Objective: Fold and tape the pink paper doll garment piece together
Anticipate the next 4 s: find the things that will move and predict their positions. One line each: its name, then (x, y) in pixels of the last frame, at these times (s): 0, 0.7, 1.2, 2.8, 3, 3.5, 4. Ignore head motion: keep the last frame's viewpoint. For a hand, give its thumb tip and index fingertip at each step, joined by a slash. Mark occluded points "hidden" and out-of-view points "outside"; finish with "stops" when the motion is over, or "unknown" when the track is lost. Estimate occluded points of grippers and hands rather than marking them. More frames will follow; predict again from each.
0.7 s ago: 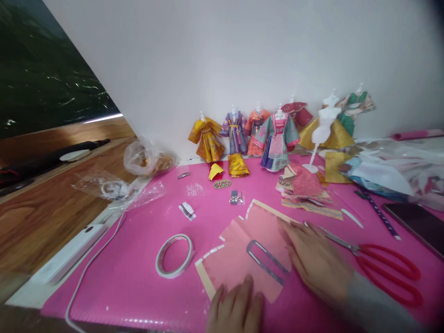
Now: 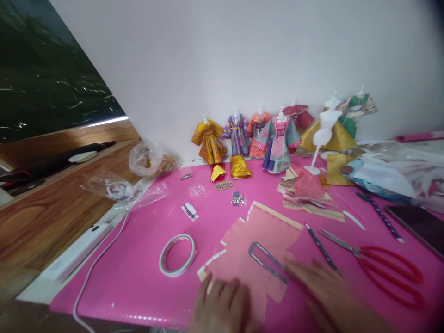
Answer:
pink paper doll garment piece: (250, 259) (253, 256) (249, 252) (262, 261) (259, 260) (253, 263) (252, 264)
left hand: (255, 321)/(251, 292) (254, 260)/(254, 236) (250, 220)/(247, 205) (249, 285)/(252, 252) (250, 290)/(248, 251) (267, 316)/(256, 271) (269, 306)/(273, 291)
right hand: (314, 292)/(289, 265) (287, 254)/(271, 228) (289, 252)/(269, 228) (310, 297)/(283, 269) (310, 294)/(282, 270) (297, 280)/(283, 271) (289, 281)/(275, 273)

